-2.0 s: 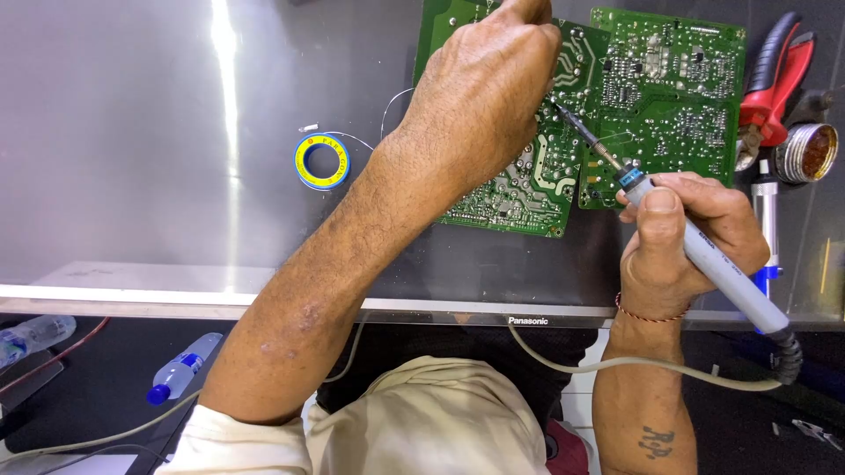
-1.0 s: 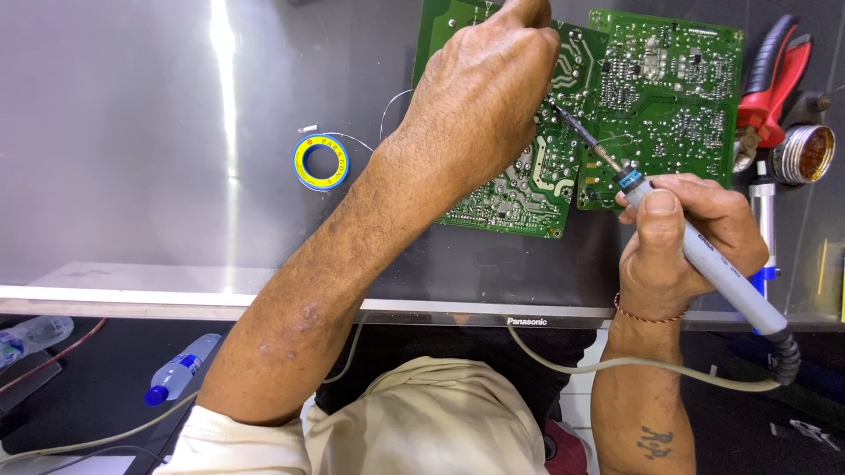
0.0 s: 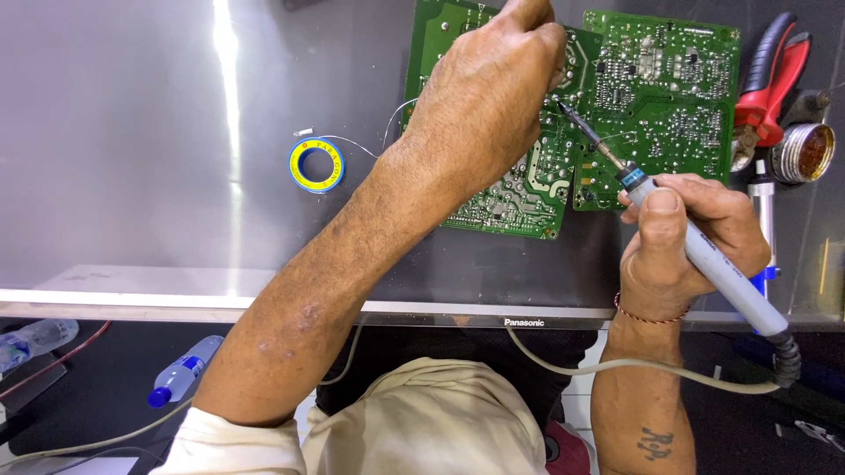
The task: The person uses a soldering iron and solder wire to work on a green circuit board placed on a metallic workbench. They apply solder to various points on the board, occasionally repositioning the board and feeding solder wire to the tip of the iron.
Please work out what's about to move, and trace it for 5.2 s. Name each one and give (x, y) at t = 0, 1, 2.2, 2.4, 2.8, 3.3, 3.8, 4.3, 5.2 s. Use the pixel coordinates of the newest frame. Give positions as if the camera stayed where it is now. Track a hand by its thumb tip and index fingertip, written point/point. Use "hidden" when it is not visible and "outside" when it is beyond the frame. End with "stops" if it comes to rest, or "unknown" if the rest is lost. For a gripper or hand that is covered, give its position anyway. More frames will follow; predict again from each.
grey soldering iron: (687, 234) (684, 230) (688, 231) (689, 231) (686, 231) (686, 231) (683, 230) (683, 230) (708, 213)
left hand: (497, 96)/(538, 81) (497, 91)/(533, 92) (514, 81)/(548, 82) (506, 86)/(541, 86) (508, 85)/(541, 86) (494, 91)/(538, 89) (498, 86)/(541, 86) (495, 91)/(537, 88) (493, 104)/(542, 85)
right hand: (665, 192)/(668, 181) (661, 186)/(665, 181) (666, 189)/(669, 181) (669, 192)/(670, 182) (665, 189)/(670, 182) (665, 189)/(668, 181) (661, 188)/(665, 182) (663, 188)/(664, 181) (682, 171)/(677, 169)

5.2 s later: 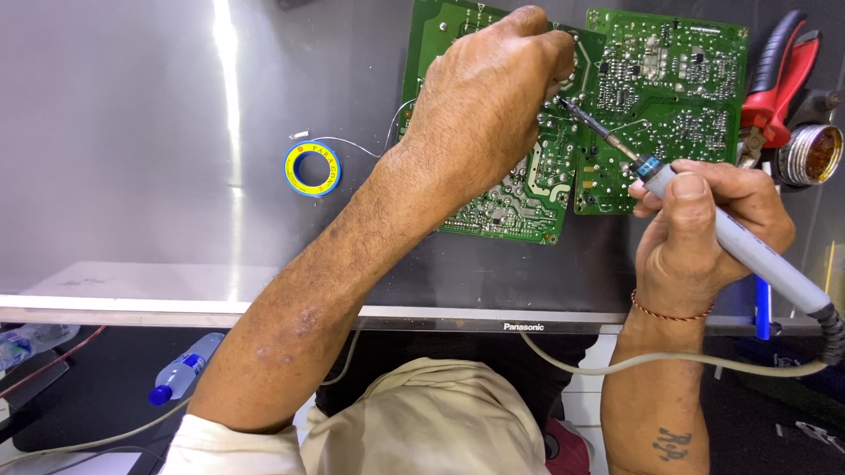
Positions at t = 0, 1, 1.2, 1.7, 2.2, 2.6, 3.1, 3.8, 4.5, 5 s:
grey soldering iron: (713, 220) (665, 257) (669, 258) (731, 221) (701, 244) (690, 238) (704, 230) (691, 238) (683, 242) (680, 241)
left hand: (494, 106)/(543, 88) (499, 100)/(542, 90) (498, 99)/(540, 92) (516, 86)/(546, 90) (533, 67)/(555, 72) (532, 69)/(550, 79) (529, 73)/(551, 88) stops
right hand: (687, 177)/(681, 175) (612, 218)/(636, 204) (620, 219)/(641, 208) (705, 177)/(699, 176) (670, 202)/(683, 197) (661, 196)/(670, 191) (681, 186)/(677, 179) (667, 189)/(673, 188) (660, 198)/(670, 190) (655, 202)/(665, 193)

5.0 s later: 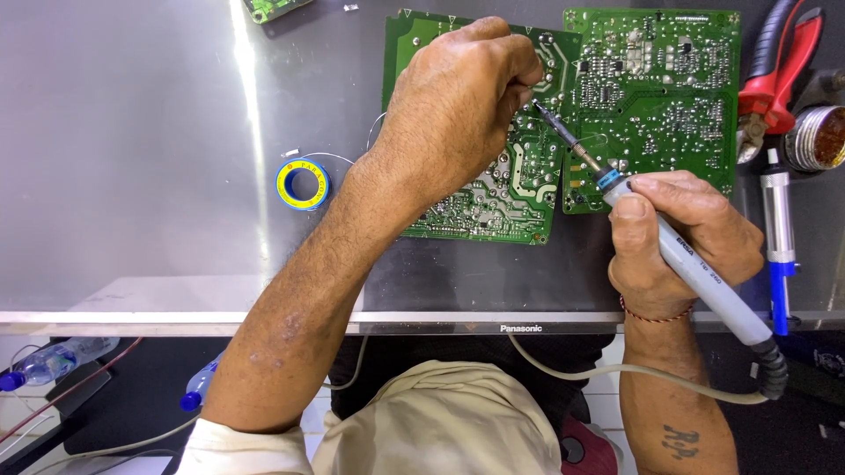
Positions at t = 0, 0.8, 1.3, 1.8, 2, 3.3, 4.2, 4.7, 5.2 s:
thin silver solder wire: (372, 127) (372, 129) (373, 129) (374, 130) (332, 157) stops
left hand: (504, 84)/(524, 92) (498, 77)/(512, 93) (497, 79)/(513, 96) (501, 80)/(518, 92) (484, 80)/(511, 91) (512, 79)/(507, 92) (497, 79)/(494, 96) (499, 82)/(496, 99) (504, 76)/(500, 97)

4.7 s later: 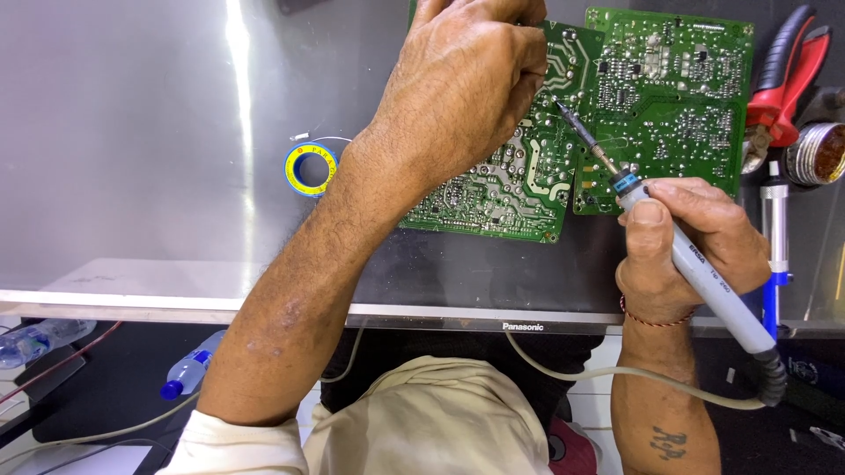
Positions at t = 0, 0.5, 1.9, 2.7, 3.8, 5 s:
grey soldering iron: (673, 243) (669, 247) (672, 249) (691, 239) (712, 230) (725, 218)
right hand: (647, 202)/(664, 194) (644, 202)/(658, 192) (649, 207)/(661, 194) (670, 192)/(670, 185) (684, 179)/(680, 185) (700, 171)/(694, 194)

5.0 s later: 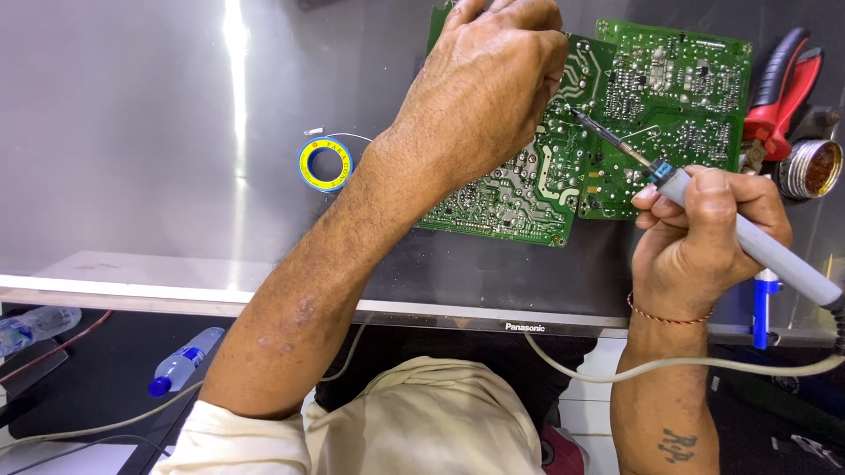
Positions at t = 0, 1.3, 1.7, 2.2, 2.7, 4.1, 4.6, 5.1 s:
grey soldering iron: (729, 224) (728, 226) (706, 241) (702, 242) (697, 244) stops
right hand: (706, 179)/(699, 201) (703, 180)/(694, 193) (688, 192)/(688, 196) (681, 194)/(682, 196) (674, 198)/(677, 198) (680, 198)/(683, 201) (680, 201)/(688, 204) (675, 203)/(685, 201)

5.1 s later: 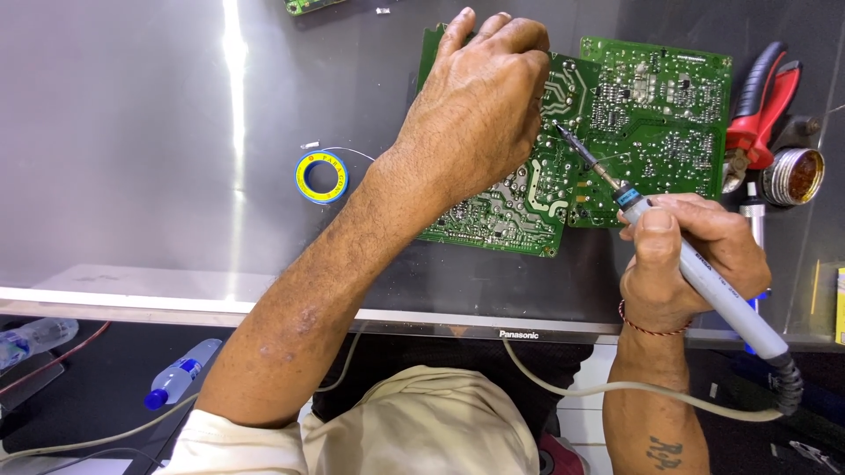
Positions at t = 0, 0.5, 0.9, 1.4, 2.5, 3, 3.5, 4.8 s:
grey soldering iron: (680, 256) (682, 254) (689, 255) (679, 259) (644, 281) (732, 239) (726, 131) (699, 138)
thin silver solder wire: (362, 154) (361, 153) (363, 151) (362, 151) (360, 152) (361, 151) (366, 139) (510, 119)
left hand: (528, 92)/(532, 94) (530, 97)/(531, 104) (525, 101)/(529, 108) (522, 107)/(527, 111) (525, 103)/(527, 110) (523, 96)/(532, 107) (535, 100)/(539, 104) (514, 131)/(522, 141)
right hand: (659, 211)/(668, 209) (659, 209)/(665, 211) (665, 209)/(673, 206) (649, 217)/(663, 213) (584, 244)/(605, 233) (694, 196)/(715, 199) (744, 102)/(733, 117) (698, 113)/(694, 129)

